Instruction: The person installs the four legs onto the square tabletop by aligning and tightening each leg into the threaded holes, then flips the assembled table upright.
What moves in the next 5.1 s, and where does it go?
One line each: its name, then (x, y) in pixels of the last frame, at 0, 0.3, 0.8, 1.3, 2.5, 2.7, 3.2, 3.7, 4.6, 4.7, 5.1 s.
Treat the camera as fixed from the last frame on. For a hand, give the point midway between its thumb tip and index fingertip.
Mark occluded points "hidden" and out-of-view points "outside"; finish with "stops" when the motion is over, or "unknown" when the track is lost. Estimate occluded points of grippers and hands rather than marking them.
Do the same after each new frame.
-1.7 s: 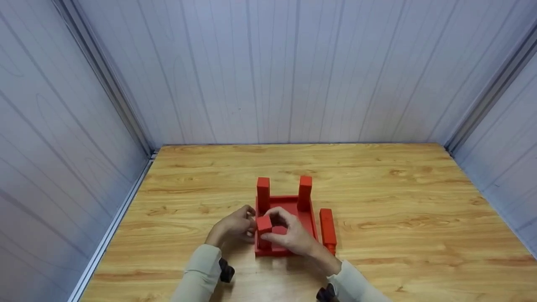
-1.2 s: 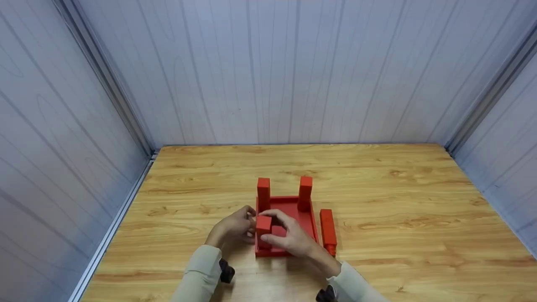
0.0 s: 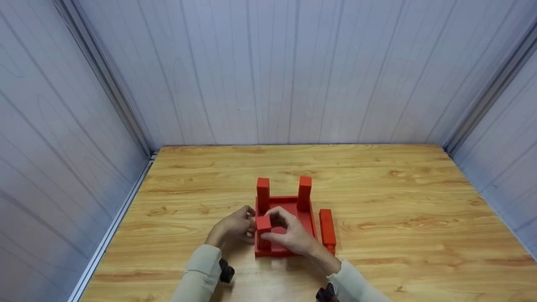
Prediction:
right hand: (260, 225) (260, 225) (259, 221) (260, 221) (258, 224) (258, 223) (258, 224) (258, 224) (279, 205) (283, 202) (297, 197)

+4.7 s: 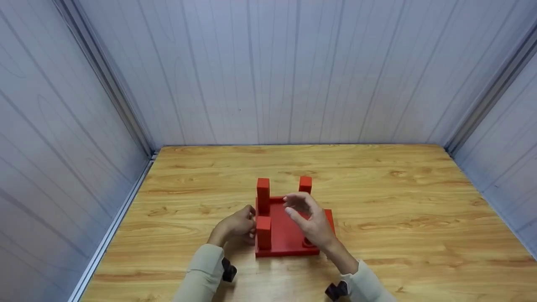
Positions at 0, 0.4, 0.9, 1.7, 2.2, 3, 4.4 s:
right hand: (284, 203) (297, 197) (309, 193) (317, 195) (319, 197) (321, 201) (323, 214)

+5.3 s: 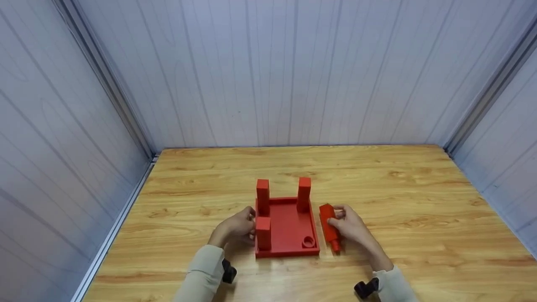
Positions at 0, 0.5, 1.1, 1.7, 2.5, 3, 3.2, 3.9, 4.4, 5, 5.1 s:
red square table leg: (330, 226) (329, 221) (328, 217) (325, 214) (315, 218) (311, 221) (310, 223) (310, 227) stops
right hand: (328, 212) (328, 205) (329, 200) (328, 199) (316, 205) (312, 210) (310, 213) (310, 222) stops

